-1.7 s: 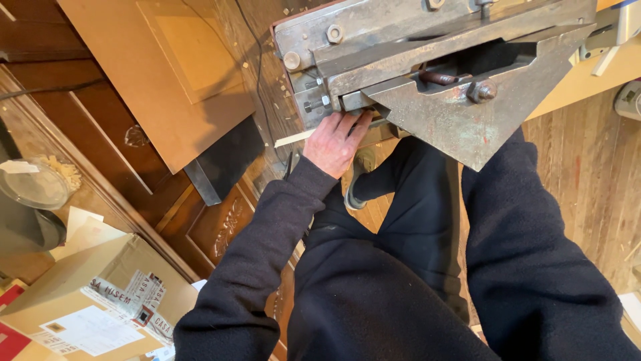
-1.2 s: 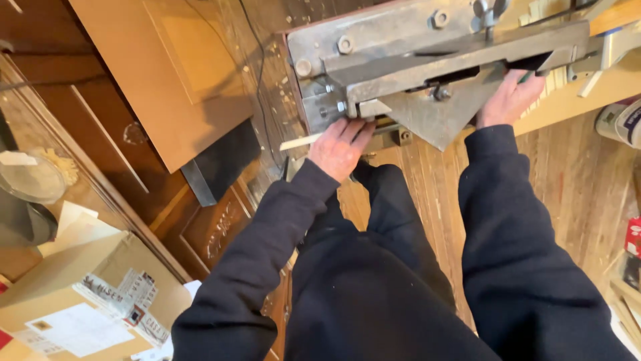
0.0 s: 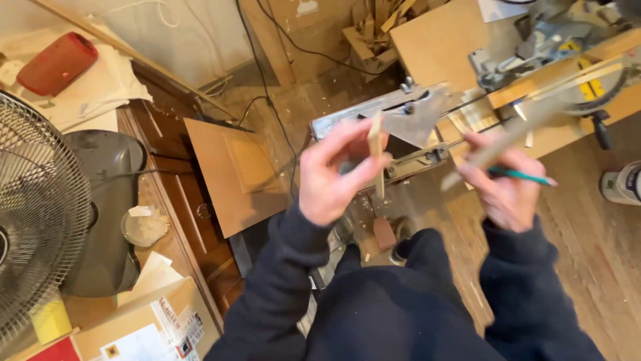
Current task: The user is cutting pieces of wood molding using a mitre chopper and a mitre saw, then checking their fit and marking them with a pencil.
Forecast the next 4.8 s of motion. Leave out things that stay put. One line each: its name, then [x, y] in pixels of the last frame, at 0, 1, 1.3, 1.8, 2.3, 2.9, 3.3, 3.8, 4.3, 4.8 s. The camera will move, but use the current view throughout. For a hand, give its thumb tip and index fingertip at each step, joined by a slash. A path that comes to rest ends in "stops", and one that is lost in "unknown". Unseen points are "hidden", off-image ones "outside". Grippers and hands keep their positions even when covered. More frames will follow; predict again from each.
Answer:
green pencil: [521, 176] [471, 120] [455, 122] [446, 125] [458, 127] [457, 129] [455, 132] [484, 178] [552, 240] outside
short mitred wood molding strip: [378, 155] [442, 85] [433, 83] [439, 73] [447, 90] [445, 86] [443, 86] [478, 110] [504, 219] [475, 138]
short mitred wood molding strip: [506, 142] [456, 86] [445, 83] [451, 71] [458, 90] [455, 87] [454, 88] [492, 109] [527, 222] [628, 194]
left hand: [384, 162]/[377, 124] [450, 100]/[457, 67] [442, 101]/[449, 72] [465, 92]/[467, 41] [454, 99]/[469, 61] [458, 90]/[471, 66] [454, 91]/[472, 62] [487, 99]/[504, 82] [502, 215]/[503, 205] [479, 145]/[457, 137]
right hand: [459, 166]/[469, 139] [418, 128]/[426, 108] [413, 127]/[429, 112] [421, 120]/[433, 103] [423, 119]/[437, 112] [420, 122]/[431, 103] [420, 125]/[434, 102] [464, 175]/[478, 155] [524, 240]/[523, 234] [626, 210]/[622, 206]

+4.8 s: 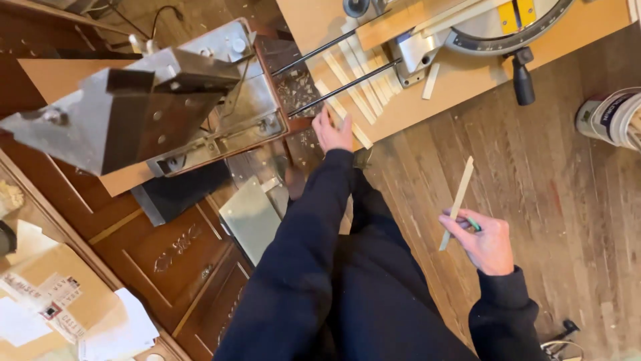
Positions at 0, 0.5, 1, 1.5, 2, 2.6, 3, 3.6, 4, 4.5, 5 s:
green pencil: [473, 224] [515, 128] [487, 24] [478, 16] [476, 2] [495, 103] [488, 149] [293, 265] [291, 262] [331, 101] [300, 89]
short mitred wood molding strip: [457, 203] [510, 107] outside [455, 3] outside [462, 99] [465, 140] [281, 248] [279, 246] [310, 96] [290, 92]
long wood molding strip: [471, 14] [471, 14] [471, 14] [471, 14] [465, 13] [457, 84] [428, 120] [240, 238] [236, 243] [283, 107] hidden
left hand: [350, 124]/[328, 113] [352, 130]/[334, 116] [350, 150]/[341, 138] [340, 166]/[337, 155] [343, 171]/[340, 161] [384, 128]/[394, 97] [363, 200]/[359, 158] [143, 255]/[116, 231] [110, 244]/[118, 228] [256, 140]/[244, 112] [267, 115]/[260, 106]
right hand: [444, 224]/[450, 215] [499, 123]/[505, 124] [478, 28]/[492, 15] [475, 20]/[475, 4] [483, 5]/outside [482, 82]/[480, 62] [452, 105]/[455, 98] [269, 264]/[267, 250] [271, 276]/[271, 258] [320, 103]/[314, 92] [302, 99]/[285, 91]

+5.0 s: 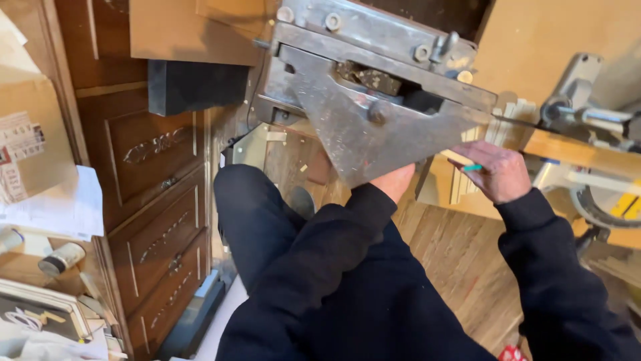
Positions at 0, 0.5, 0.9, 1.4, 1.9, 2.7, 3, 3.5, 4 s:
green pencil: [472, 167] [465, 182] [456, 178] [448, 181] [449, 180] [448, 182] [444, 181] stops
short mitred wood molding strip: [458, 157] [442, 174] [443, 170] [431, 170] [430, 167] [424, 161] [427, 162] [426, 166] [420, 160]
left hand: [410, 148]/[409, 129] [406, 171]/[408, 146] [408, 167]/[408, 139] [403, 166]/[402, 142] [401, 166]/[399, 151] [403, 165]/[398, 155] [402, 161]/[397, 158] [400, 162]/[396, 158] [400, 163]/[399, 144]
right hand: [461, 174]/[455, 153] [451, 184]/[445, 163] [436, 176]/[438, 159] [433, 183]/[433, 159] [426, 181]/[431, 155] [427, 176]/[437, 150] [427, 177]/[433, 152] stops

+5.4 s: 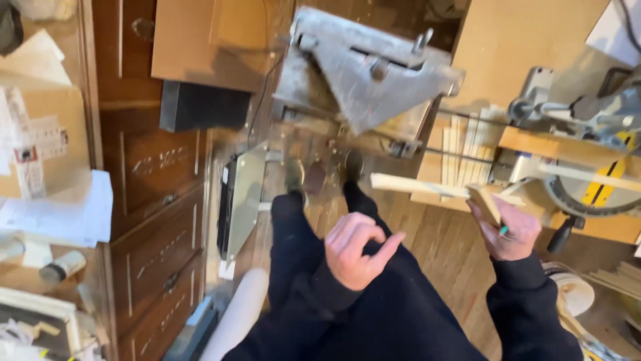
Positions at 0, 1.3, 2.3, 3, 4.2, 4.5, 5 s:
green pencil: [503, 230] outside outside outside outside outside outside
short mitred wood molding strip: [486, 205] outside outside outside [406, 357] outside [302, 349]
long wood molding strip: [441, 190] outside outside outside [268, 301] [259, 328] outside
left hand: [397, 235]/[379, 239] outside outside [217, 360]/[234, 319] [242, 229]/[278, 200] [229, 269]/[258, 239] [253, 349]/[281, 319]
right hand: [472, 210]/[480, 193] [401, 344]/[406, 356] outside outside outside/[390, 357] outside outside/[314, 360]

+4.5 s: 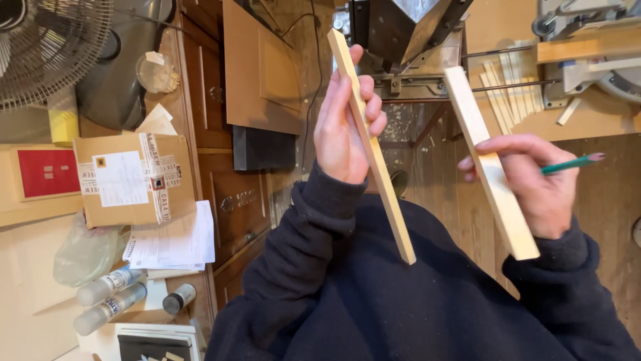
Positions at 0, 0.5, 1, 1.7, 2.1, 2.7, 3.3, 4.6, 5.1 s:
green pencil: [571, 163] [476, 171] [469, 180] [473, 175] [462, 199] [528, 227] [507, 125] [506, 152] [538, 193]
short mitred wood molding strip: [490, 162] [411, 126] [405, 122] [414, 123] [410, 125] [373, 161] [372, 179] [364, 206] [337, 169]
long wood molding strip: [372, 146] [392, 146] [387, 135] [390, 130] [390, 124] [365, 176] [357, 191] [379, 199] [359, 173]
left hand: [342, 81]/[356, 51] [378, 104]/[390, 81] [385, 119]/[387, 97] [394, 122]/[397, 107] [433, 143]/[393, 85] [372, 205]/[400, 147] [359, 212]/[405, 167] [337, 218]/[383, 214] [313, 153]/[377, 97]
right hand: [503, 157]/[484, 148] [413, 156]/[423, 128] [403, 160]/[415, 133] [405, 160]/[419, 136] [404, 169]/[431, 146] [410, 166]/[441, 128] [405, 172]/[404, 105] [393, 182]/[389, 153] [425, 157]/[436, 138]

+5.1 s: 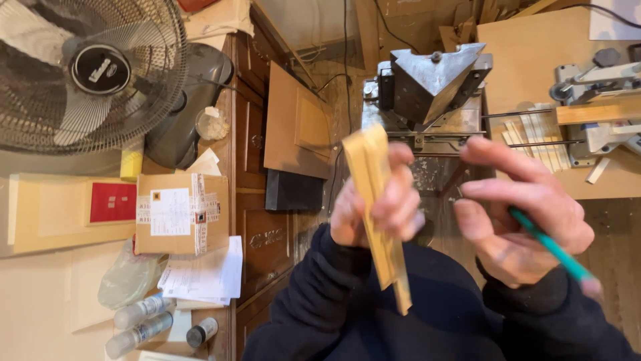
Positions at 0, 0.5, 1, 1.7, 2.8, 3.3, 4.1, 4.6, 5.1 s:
green pencil: [553, 249] [456, 275] [462, 266] [462, 254] [450, 229] [421, 209] [422, 209] [480, 219] [502, 189]
short mitred wood molding strip: [370, 214] [318, 176] [308, 191] [304, 196] [286, 178] [286, 182] [292, 182] [308, 183] [456, 158]
long wood molding strip: [389, 219] [339, 173] [330, 183] [326, 187] [321, 169] [322, 172] [328, 172] [332, 169] [429, 158]
left hand: [350, 200]/[406, 156] [287, 161]/[304, 102] [280, 185]/[283, 121] [274, 195]/[278, 132] [366, 190]/[362, 158] [375, 193]/[365, 159] [381, 197]/[372, 161] [392, 193]/[384, 162] [466, 210]/[457, 187]
right hand: [448, 207]/[458, 192] [389, 257]/[404, 225] [393, 254]/[402, 228] [397, 255]/[403, 225] [445, 238]/[436, 204] [429, 234]/[424, 210] [427, 228]/[424, 199] [465, 229]/[467, 209] [468, 187]/[475, 174]

